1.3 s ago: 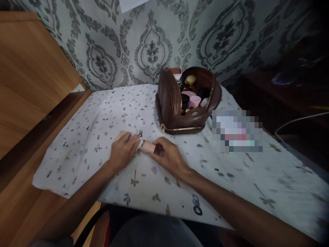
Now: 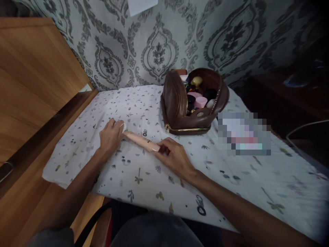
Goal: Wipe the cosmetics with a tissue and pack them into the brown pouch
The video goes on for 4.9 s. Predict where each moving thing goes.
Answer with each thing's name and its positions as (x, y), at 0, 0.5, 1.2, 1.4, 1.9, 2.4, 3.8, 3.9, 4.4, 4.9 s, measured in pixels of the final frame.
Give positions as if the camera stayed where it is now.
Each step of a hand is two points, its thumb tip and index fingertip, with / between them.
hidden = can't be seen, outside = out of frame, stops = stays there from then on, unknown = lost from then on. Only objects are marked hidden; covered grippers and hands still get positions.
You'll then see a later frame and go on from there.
beige cosmetic tube: (141, 141) (144, 139) (146, 139) (145, 138) (145, 138) (146, 137) (147, 138) (145, 137) (147, 138) (148, 135)
white tissue: (122, 130) (150, 146) (137, 133) (159, 149) (134, 127) (160, 146) (141, 131) (157, 146) (132, 125) (158, 140)
left hand: (123, 126)/(124, 124) (150, 142)/(149, 141) (138, 131)/(139, 124) (159, 145)/(158, 143) (135, 123)/(136, 124) (159, 142)/(157, 140) (140, 129)/(142, 127) (153, 140)/(156, 137) (130, 122)/(132, 121) (152, 141)/(160, 132)
right hand: (156, 151)/(156, 149) (158, 149)/(157, 147) (158, 148)/(157, 147) (159, 151)/(160, 150) (158, 150)/(156, 145) (160, 149)/(162, 148) (158, 150)/(159, 147) (159, 149)/(160, 148) (159, 148)/(159, 146) (159, 143)/(162, 144)

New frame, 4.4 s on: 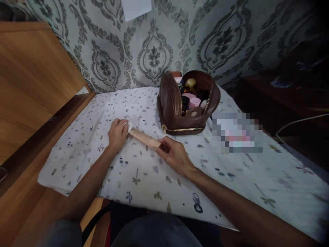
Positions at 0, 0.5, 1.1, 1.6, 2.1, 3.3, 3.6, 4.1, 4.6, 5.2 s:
white tissue: (129, 127) (155, 141) (135, 125) (142, 129) (153, 136) (147, 136) (129, 131) (131, 134) (147, 139) (132, 133)
left hand: (127, 124)/(129, 123) (149, 142)/(157, 133) (131, 127)/(134, 119) (139, 131)/(143, 122) (146, 138)/(155, 129) (139, 140)/(149, 131) (125, 134)/(131, 128) (123, 137)/(133, 129) (142, 143)/(151, 140) (128, 134)/(135, 131)
right hand: (156, 148)/(156, 147) (156, 143)/(159, 145) (157, 142)/(157, 137) (155, 144)/(157, 139) (156, 142)/(159, 140) (155, 148)/(156, 140) (156, 147)/(157, 139) (157, 146)/(157, 137) (157, 147)/(156, 138) (157, 148)/(156, 140)

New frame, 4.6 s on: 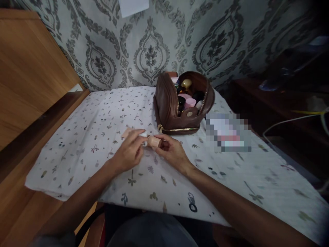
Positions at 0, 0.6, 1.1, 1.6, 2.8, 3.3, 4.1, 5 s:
white tissue: (143, 139) (127, 133) (131, 134) (133, 135) (121, 135) (148, 144) (150, 147) (145, 142)
left hand: (138, 143)/(147, 140) (124, 133)/(131, 131) (128, 135)/(134, 134) (128, 138)/(134, 139) (118, 135)/(124, 134) (144, 150)/(150, 152) (142, 151)/(150, 153) (141, 147)/(148, 147)

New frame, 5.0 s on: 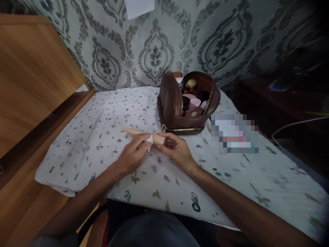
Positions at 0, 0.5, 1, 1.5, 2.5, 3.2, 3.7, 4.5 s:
beige cosmetic tube: (145, 136) (145, 136) (146, 135) (147, 135) (147, 135) (145, 139) (148, 140) (138, 137)
white tissue: (149, 141) (132, 134) (123, 126) (147, 135) (131, 130) (127, 131) (126, 133) (115, 127)
left hand: (145, 145)/(152, 146) (126, 137)/(134, 136) (120, 127)/(126, 124) (141, 138)/(148, 139) (128, 132)/(134, 130) (124, 131)/(131, 127) (130, 130)/(131, 131) (104, 108)/(114, 113)
right hand: (155, 146)/(157, 136) (155, 144)/(157, 136) (155, 143)/(158, 137) (156, 140)/(158, 138) (157, 140)/(159, 135) (158, 139)/(161, 144) (161, 137)/(165, 144) (154, 146)/(154, 147)

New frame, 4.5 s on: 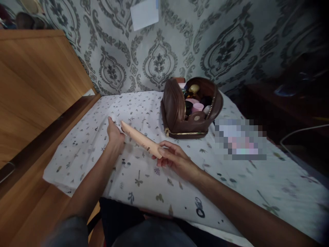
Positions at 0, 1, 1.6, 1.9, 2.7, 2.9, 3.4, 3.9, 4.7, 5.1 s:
beige cosmetic tube: (142, 140) (146, 132) (167, 171) (158, 165) (160, 166) (163, 162) (167, 153) (197, 124) (210, 64) (198, 78)
white tissue: (120, 130) (149, 117) (161, 157) (138, 138) (146, 137) (143, 133) (156, 121) (152, 138) (152, 146) (153, 145)
left hand: (109, 111)/(119, 116) (156, 120)/(149, 125) (162, 176)/(160, 153) (143, 140)/(145, 135) (147, 132)/(145, 140) (148, 119)/(144, 133) (147, 109)/(149, 123) (162, 127)/(157, 130) (159, 138)/(156, 143) (160, 138)/(156, 144)
right hand: (158, 148)/(157, 150) (155, 155)/(157, 144) (165, 153)/(153, 166) (161, 172)/(146, 150) (160, 177)/(144, 148) (167, 177)/(147, 147) (169, 168)/(157, 144) (190, 123)/(187, 117) (196, 67)/(202, 60) (191, 81)/(189, 73)

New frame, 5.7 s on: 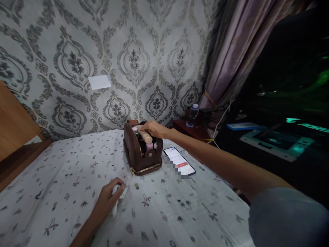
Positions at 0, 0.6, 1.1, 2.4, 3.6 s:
white tissue: (119, 196) (120, 196) (120, 196) (101, 174) (99, 171)
left hand: (125, 184)/(123, 191) (126, 184)/(124, 190) (126, 184)/(124, 191) (104, 176)/(102, 170) (98, 169)/(97, 169)
right hand: (143, 133)/(140, 134) (145, 140)/(143, 136) (144, 140)/(141, 132) (128, 127)/(131, 126) (145, 112)/(143, 116)

